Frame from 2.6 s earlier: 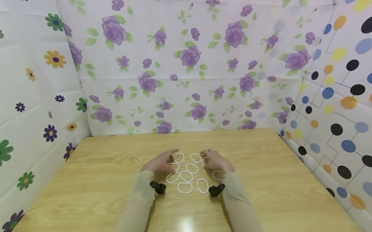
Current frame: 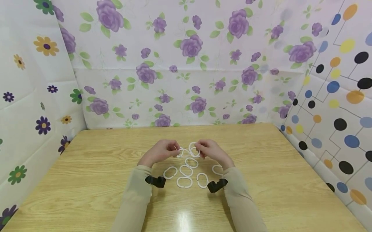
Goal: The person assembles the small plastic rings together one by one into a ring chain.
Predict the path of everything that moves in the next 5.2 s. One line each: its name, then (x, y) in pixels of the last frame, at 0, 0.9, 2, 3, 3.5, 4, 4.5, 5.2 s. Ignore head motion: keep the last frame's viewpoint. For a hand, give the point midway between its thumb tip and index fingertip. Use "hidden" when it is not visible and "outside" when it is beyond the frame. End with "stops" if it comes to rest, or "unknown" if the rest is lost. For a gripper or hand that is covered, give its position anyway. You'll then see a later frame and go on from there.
white plastic ring: (194, 148) (191, 149) (190, 146) (188, 148) (188, 150) (182, 159) stops
right hand: (194, 147) (191, 147) (191, 147) (189, 151) (188, 153) (194, 151) (197, 157) (197, 153)

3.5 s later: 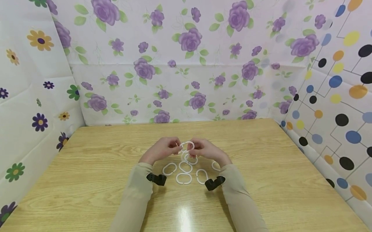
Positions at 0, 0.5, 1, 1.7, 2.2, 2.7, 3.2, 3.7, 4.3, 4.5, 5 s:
white plastic ring: (187, 146) (181, 156) (181, 156) (180, 155) (180, 156) (182, 155) (182, 155) stops
white plastic ring: (195, 149) (195, 149) (195, 149) (196, 150) (198, 147) (198, 146) (194, 135) (189, 137) (187, 139) (186, 140) (184, 144)
right hand: (187, 150) (193, 148) (196, 154) (196, 150) (198, 140) (197, 138) (196, 135) (191, 139) (188, 143) (188, 143) (187, 146)

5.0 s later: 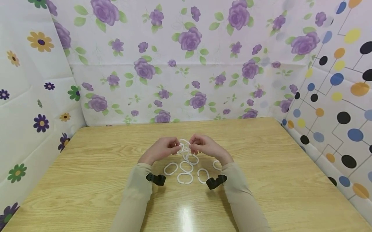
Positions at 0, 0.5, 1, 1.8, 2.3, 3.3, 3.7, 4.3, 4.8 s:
white plastic ring: (180, 149) (178, 148) (179, 148) (192, 150) (191, 150) (184, 148) stops
white plastic ring: (185, 144) (186, 144) (188, 143) (192, 142) (191, 142) (184, 141) (181, 136) stops
left hand: (178, 147) (176, 147) (175, 147) (174, 146) (183, 145) (180, 142) (177, 138) stops
right hand: (188, 145) (189, 144) (191, 142) (193, 138) (190, 140) (190, 144) (193, 153) (196, 158) (193, 152)

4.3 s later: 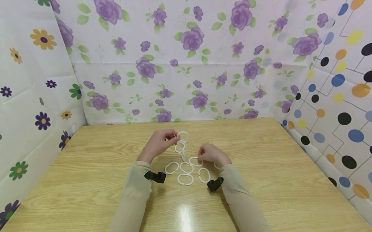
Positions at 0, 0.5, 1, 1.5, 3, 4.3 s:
white plastic ring: (196, 161) (193, 155) (196, 149) (196, 144) (195, 138) (194, 138)
right hand: (197, 157) (194, 152) (193, 143) (194, 140) (195, 137) (195, 135)

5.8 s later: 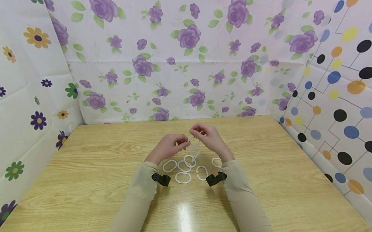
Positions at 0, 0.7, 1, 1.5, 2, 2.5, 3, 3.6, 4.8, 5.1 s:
white plastic ring: (195, 155) (183, 150) (175, 153) (178, 153) (179, 153) (179, 153) (181, 154) (183, 155) stops
white plastic ring: (189, 161) (184, 158) (178, 162) stops
white plastic ring: (196, 146) (181, 139) (174, 142) (177, 143) (178, 143) (178, 144) (181, 145) (183, 147) hidden hidden
white plastic ring: (194, 137) (181, 130) (178, 132) (179, 134) (180, 134) (180, 135) (181, 136) (184, 139) (186, 142) (191, 146)
white plastic ring: (177, 146) (177, 146) (177, 146) (187, 154) (193, 156) (194, 152) (194, 149) (195, 145) (193, 139) (191, 135)
left hand: (187, 144) (175, 134) (172, 136) (173, 137) (174, 138) (174, 138) (175, 140) (178, 141) (181, 142) (182, 142)
right hand: (188, 131) (183, 143) (178, 151) (184, 156) (187, 149) (189, 151) (192, 143) (192, 140) (193, 134) (194, 132)

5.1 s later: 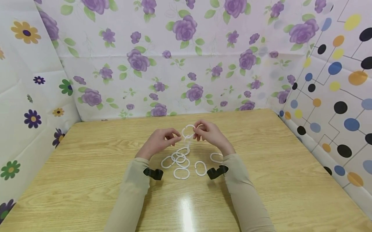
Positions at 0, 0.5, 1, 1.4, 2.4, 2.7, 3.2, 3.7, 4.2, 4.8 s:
white plastic ring: (188, 142) (184, 141) (180, 139) (175, 134) hidden hidden hidden hidden hidden hidden
white plastic ring: (188, 131) (185, 132) (181, 133) (174, 125) (168, 126) (168, 126) (170, 129) (172, 131) (174, 133) (178, 137)
white plastic ring: (168, 162) (168, 162) (168, 162) (168, 162) (168, 162) (168, 167) (171, 168) (178, 157) (181, 147) (186, 138)
left hand: (179, 138) (178, 136) (174, 134) (168, 128) (162, 129) (162, 129) (164, 131) (166, 133) (168, 135) (174, 137)
right hand: (191, 128) (189, 132) (186, 134) (183, 143) (165, 161) (165, 167) (168, 168) (175, 156) (181, 145) (185, 135)

